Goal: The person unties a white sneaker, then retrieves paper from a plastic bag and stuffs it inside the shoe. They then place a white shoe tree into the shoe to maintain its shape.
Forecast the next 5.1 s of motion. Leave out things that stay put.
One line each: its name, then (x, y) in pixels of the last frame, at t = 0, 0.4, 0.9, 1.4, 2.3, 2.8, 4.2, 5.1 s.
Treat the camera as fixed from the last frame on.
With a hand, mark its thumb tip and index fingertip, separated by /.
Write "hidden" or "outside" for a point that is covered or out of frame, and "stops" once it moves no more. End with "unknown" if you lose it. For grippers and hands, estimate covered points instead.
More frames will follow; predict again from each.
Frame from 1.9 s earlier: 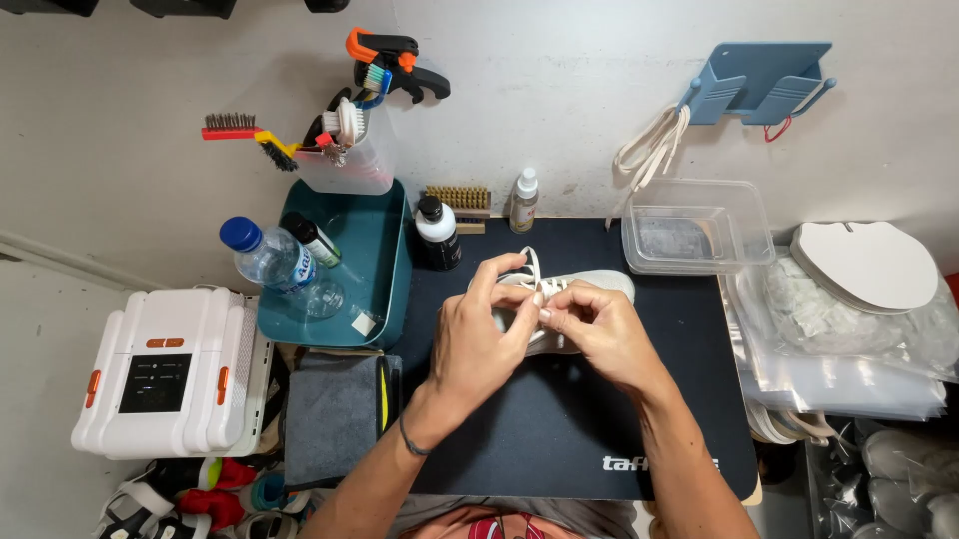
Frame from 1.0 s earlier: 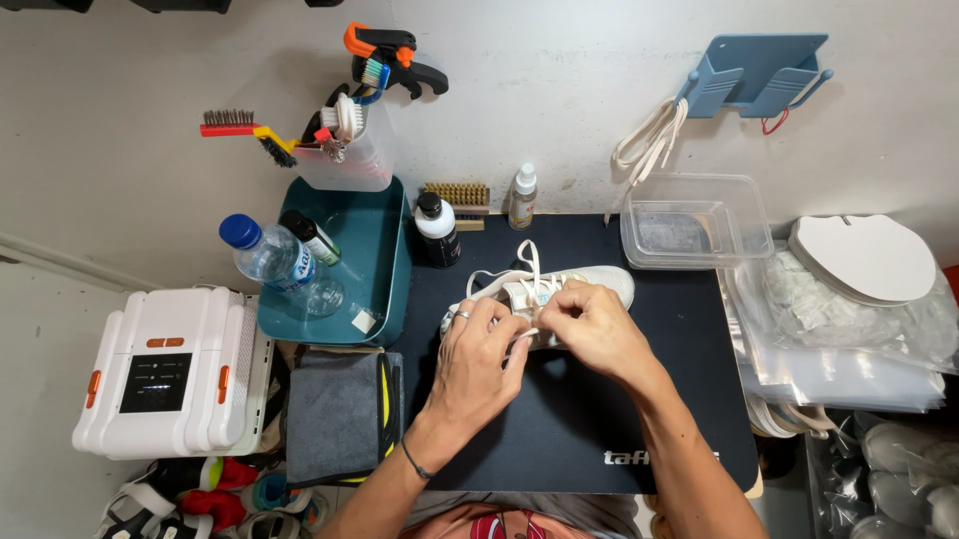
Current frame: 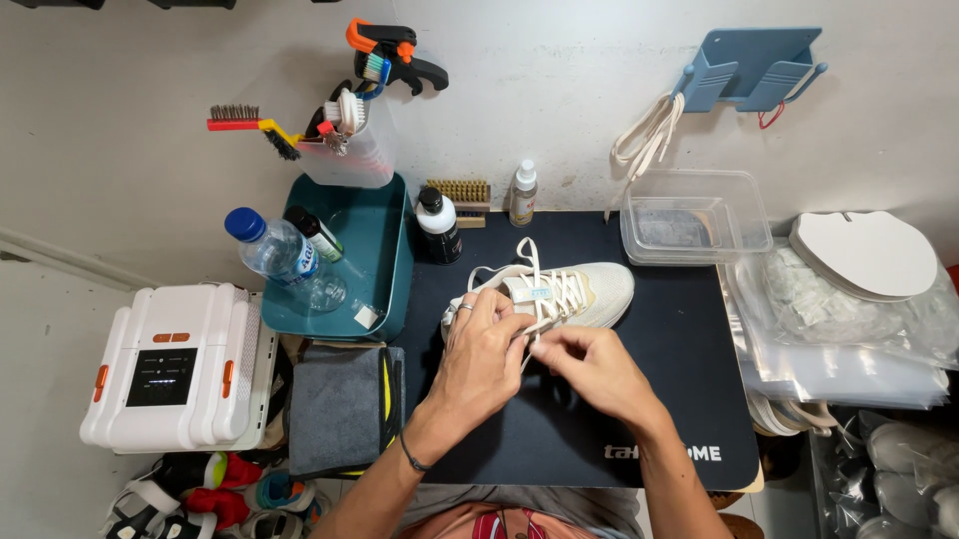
white sneaker: (545, 299) (545, 301) (544, 299) (544, 299) (540, 303) (538, 296) (531, 326) (529, 329)
left hand: (522, 339)/(529, 326) (519, 335)/(528, 327) (521, 338)/(530, 330) (519, 338)/(530, 330) (528, 300)/(501, 255) (509, 314)/(511, 282) (508, 327)/(495, 323) (517, 353)/(495, 366)
right hand: (537, 348)/(529, 353) (528, 378)/(527, 377) (534, 335)/(530, 340) (540, 334)/(534, 341) (565, 308)/(556, 269) (540, 342)/(537, 281) (555, 310)/(544, 298) (597, 328)/(583, 315)

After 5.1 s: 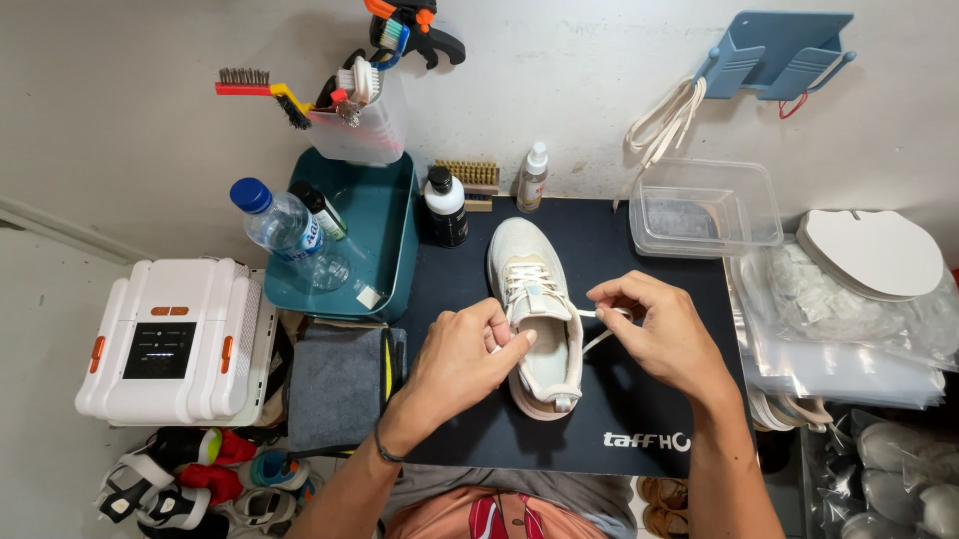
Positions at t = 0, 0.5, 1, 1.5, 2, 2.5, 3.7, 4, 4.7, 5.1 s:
stack of white cardboard shoe inserts: (874, 252) (874, 252) (874, 252) (874, 252) (874, 252) (874, 252) (894, 246) (906, 247) (635, 328) (442, 388)
left hand: (525, 337)/(501, 348) (487, 333)/(492, 313) (506, 357)/(501, 349) (513, 361)/(519, 343) (507, 347)/(507, 334) (490, 347)/(492, 358) (780, 357)/(782, 322) (791, 358)/(795, 329) (594, 306)/(596, 285) (367, 389)/(363, 331)
right hand: (605, 315)/(591, 301) (588, 333)/(597, 302) (584, 347)/(588, 329) (570, 343)/(567, 318) (569, 346)/(572, 323) (614, 332)/(598, 347) (891, 268)/(907, 300) (910, 269)/(913, 287) (692, 364)/(679, 298) (499, 394)/(488, 349)

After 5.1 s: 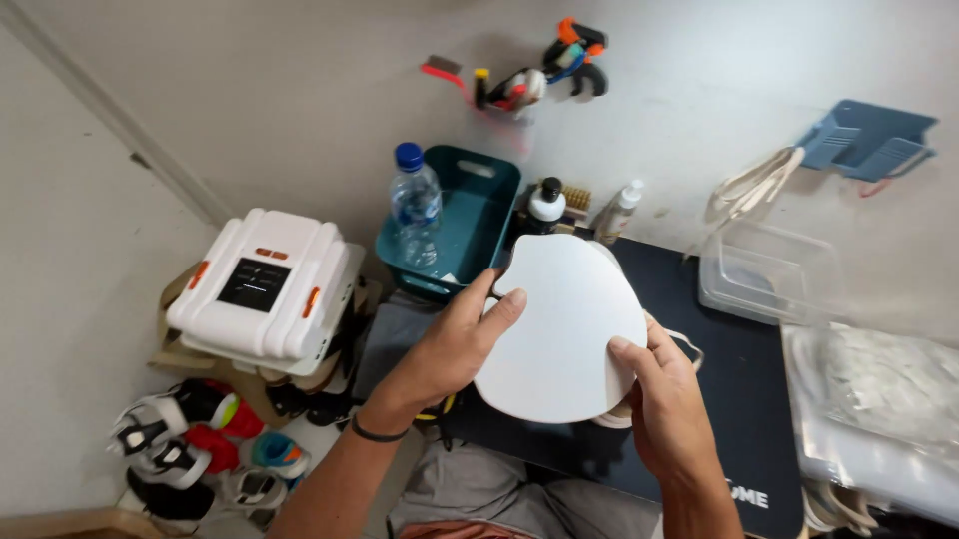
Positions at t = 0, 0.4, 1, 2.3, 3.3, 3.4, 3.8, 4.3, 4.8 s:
stack of white cardboard shoe inserts: (560, 326) (447, 342) (430, 328) hidden hidden hidden hidden hidden (435, 328)
clear plastic bag of small white packets: (892, 382) (892, 382) (892, 382) outside outside outside outside outside outside
left hand: (520, 292)/(494, 264) (404, 334)/(396, 310) (388, 319)/(379, 304) (943, 443)/(921, 377) outside/(949, 402) outside/(949, 392) (950, 420)/(946, 379) (950, 373)/(900, 318) outside
right hand: (618, 340)/(603, 308) (482, 342)/(482, 338) (466, 329)/(489, 320) outside outside outside outside outside outside

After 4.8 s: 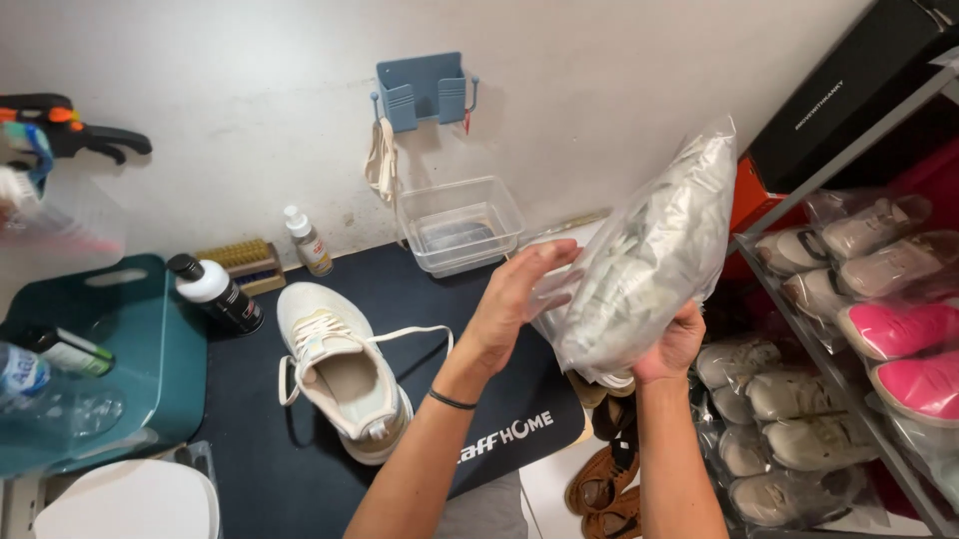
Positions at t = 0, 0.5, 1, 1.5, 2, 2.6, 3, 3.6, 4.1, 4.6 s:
clear plastic bag of small white packets: (647, 258) (481, 418) outside outside outside outside outside outside outside outside
left hand: (541, 249)/(570, 237) (397, 369)/(425, 393) (243, 501)/outside (192, 514)/outside (227, 437)/(259, 481) (305, 403)/(307, 408) (304, 407)/(299, 420) (312, 457)/(310, 432) (327, 443)/(321, 458) (317, 476)/(316, 487)
right hand: (668, 308)/(653, 262) (500, 419)/(460, 375) outside (436, 478)/(403, 482) (386, 469)/(377, 480) (326, 412)/(305, 416) (307, 413)/(312, 418) (329, 464)/(346, 478) (345, 462)/(334, 456) (367, 442)/(359, 443)

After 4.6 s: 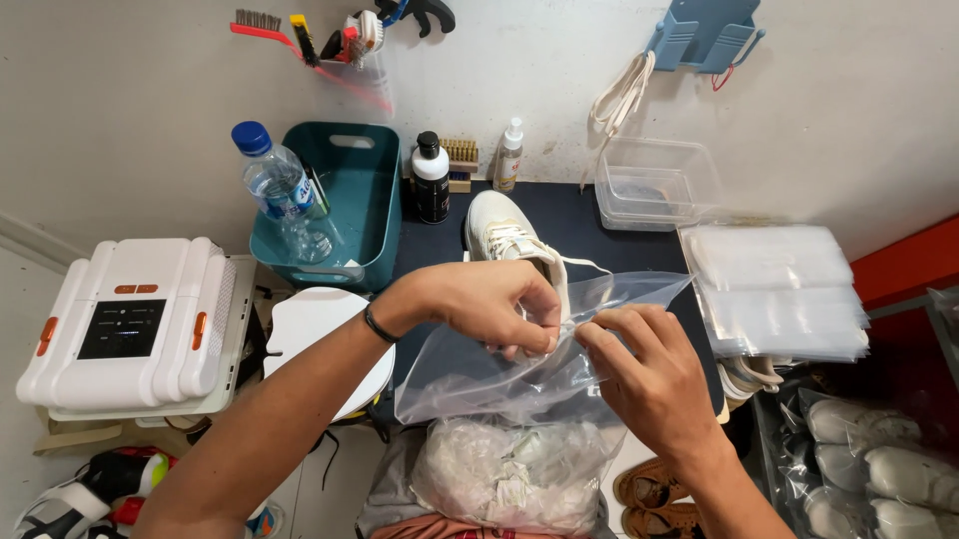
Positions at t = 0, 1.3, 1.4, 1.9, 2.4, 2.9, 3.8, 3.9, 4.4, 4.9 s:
clear plastic bag of small white packets: (521, 427) (518, 433) (513, 439) (516, 443) (510, 460) (525, 485) (518, 498) (519, 495) (521, 487) (522, 475)
left hand: (542, 345)/(537, 354) (542, 330)/(513, 337) (508, 289)/(488, 282) (560, 316)/(550, 335) (628, 350)/(611, 361) (494, 370)/(498, 372) (480, 435)/(493, 462) (480, 428)/(492, 459) (480, 416)/(502, 420) (470, 364)/(512, 364)
right hand: (591, 332)/(585, 331) (603, 389)/(560, 391) (614, 461)/(572, 455) (562, 370)/(614, 390) (524, 416)/(534, 416) (526, 463)/(543, 476) (522, 481)/(506, 478) (521, 473)/(502, 467) (522, 440)/(518, 461) (600, 441)/(588, 435)

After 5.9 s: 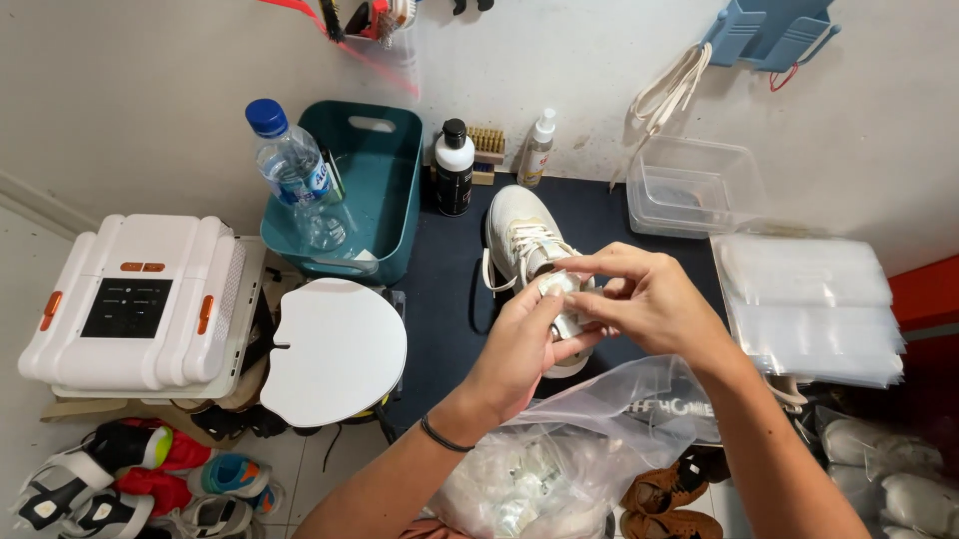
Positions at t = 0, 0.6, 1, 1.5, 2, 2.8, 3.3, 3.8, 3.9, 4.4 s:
clear plastic bag of small white packets: (547, 464) (547, 464) (547, 464) (547, 464) (547, 464) (547, 464) (547, 464) (547, 464) (547, 464) (538, 442)
bunch of small white paper packets: (563, 295) (555, 295) (551, 291) (555, 297) (501, 278) (565, 272) (621, 288) (726, 341) (722, 337) hidden
left hand: (564, 286)/(581, 263) (547, 281)/(560, 274) (535, 289)/(544, 284) (542, 292)/(551, 291) (504, 267)/(519, 268) (559, 279)/(565, 244) (574, 287)/(572, 236) (593, 458)/(638, 387) (574, 464)/(622, 330) (514, 342)/(547, 350)
right hand: (569, 305)/(560, 265) (577, 291)/(578, 283) (588, 282)/(589, 276) (577, 293)/(584, 282) (587, 281)/(587, 256) (572, 274)/(563, 257) (627, 288)/(625, 264) (740, 347)/(739, 319) (733, 339)/(736, 318) (732, 288)/(701, 304)

